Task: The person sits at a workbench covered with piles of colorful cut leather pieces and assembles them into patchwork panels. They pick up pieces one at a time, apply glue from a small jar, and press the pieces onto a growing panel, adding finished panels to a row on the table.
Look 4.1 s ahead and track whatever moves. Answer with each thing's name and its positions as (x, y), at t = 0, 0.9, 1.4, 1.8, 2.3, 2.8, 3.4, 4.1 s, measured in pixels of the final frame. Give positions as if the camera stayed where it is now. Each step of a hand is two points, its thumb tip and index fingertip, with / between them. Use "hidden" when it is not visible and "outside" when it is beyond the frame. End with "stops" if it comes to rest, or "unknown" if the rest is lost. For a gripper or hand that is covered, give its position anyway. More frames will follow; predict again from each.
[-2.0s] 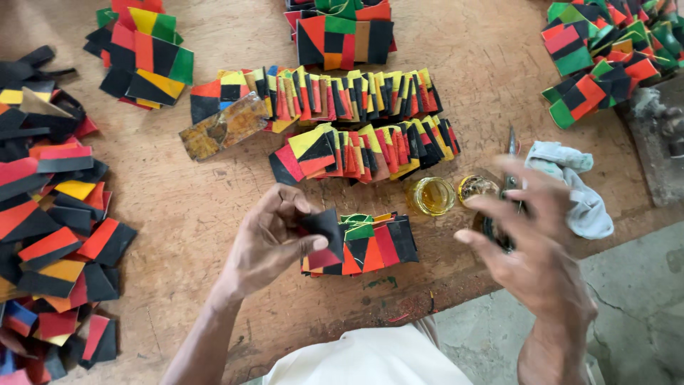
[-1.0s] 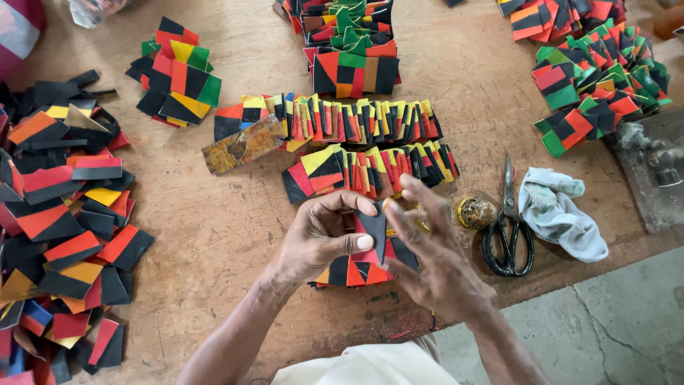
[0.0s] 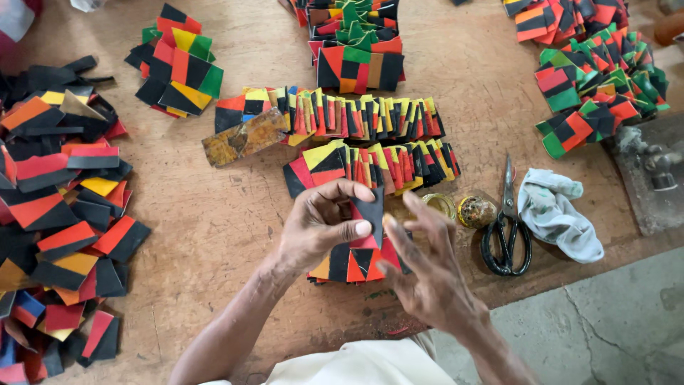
small red and black leather piece: (367, 219) (322, 164) stops
orange, red and black patchwork panel: (374, 263) (374, 263) (374, 263) (392, 260) (390, 264) (373, 218) (375, 214) (369, 203)
left hand: (365, 228)/(367, 199) (314, 180)/(323, 173) (348, 229)/(357, 215) (364, 265)/(385, 239) (376, 275)/(378, 255) (365, 225)/(363, 194) (367, 220)/(366, 190) (360, 210)/(360, 175)
right hand: (377, 268)/(386, 225) (417, 277)/(415, 245) (447, 265)/(443, 222) (436, 250)/(437, 221) (452, 260)/(448, 227) (413, 275)/(435, 216) (399, 252)/(412, 217) (394, 245)/(395, 224)

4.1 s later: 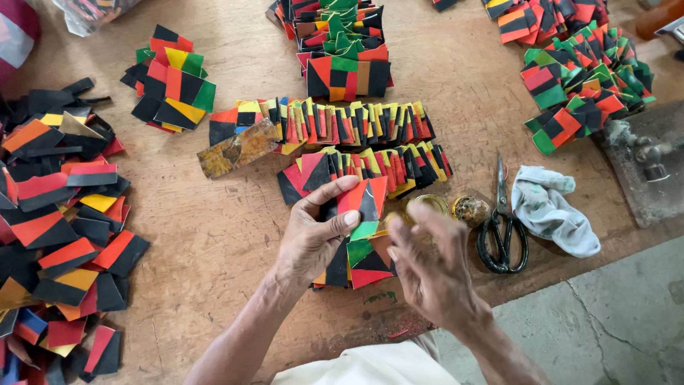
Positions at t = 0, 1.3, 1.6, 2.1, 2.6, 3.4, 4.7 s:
orange, red and black patchwork panel: (361, 207) (290, 172) stops
small tan and black leather piece: (329, 272) (329, 272) (329, 272) (331, 264) (332, 261) (333, 259) (347, 234)
left hand: (352, 215)/(352, 181) (292, 187)/(306, 183) (290, 216)/(305, 195) (327, 279)/(327, 242) (326, 257)/(328, 240) (331, 273)/(327, 247) (347, 235)/(347, 207)
right hand: (388, 248)/(385, 226) (446, 249)/(454, 215) (440, 257)/(437, 217) (430, 249)/(430, 221) (438, 251)/(433, 219) (445, 249)/(466, 212) (377, 284)/(383, 222)

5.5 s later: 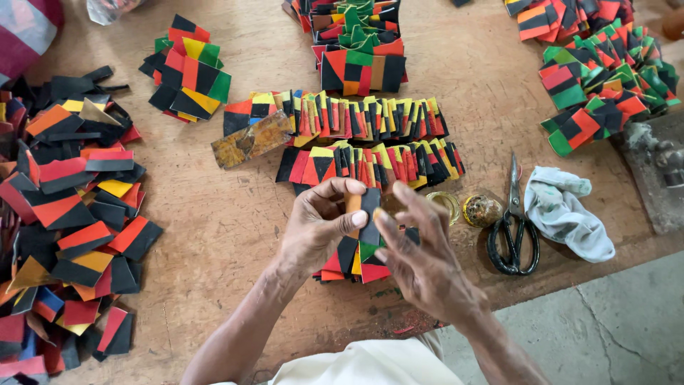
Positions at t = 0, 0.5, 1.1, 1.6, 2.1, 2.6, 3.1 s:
small tan and black leather piece: (363, 214) (331, 213) (314, 171) stops
green, brown, red and black patchwork panel: (376, 262) (376, 262) (376, 262) (395, 251) (400, 251) (384, 239) (377, 206)
left hand: (360, 216)/(361, 189) (346, 227)/(345, 206) (306, 198)/(317, 186) (389, 274)/(386, 237) (370, 274)/(401, 233) (385, 258)/(377, 232) (367, 221)/(367, 186)
right hand: (378, 251)/(381, 224) (407, 229)/(422, 179) (461, 255)/(467, 207) (439, 245)/(438, 216) (457, 261)/(452, 228) (494, 245)/(524, 217) (397, 260)/(421, 194)

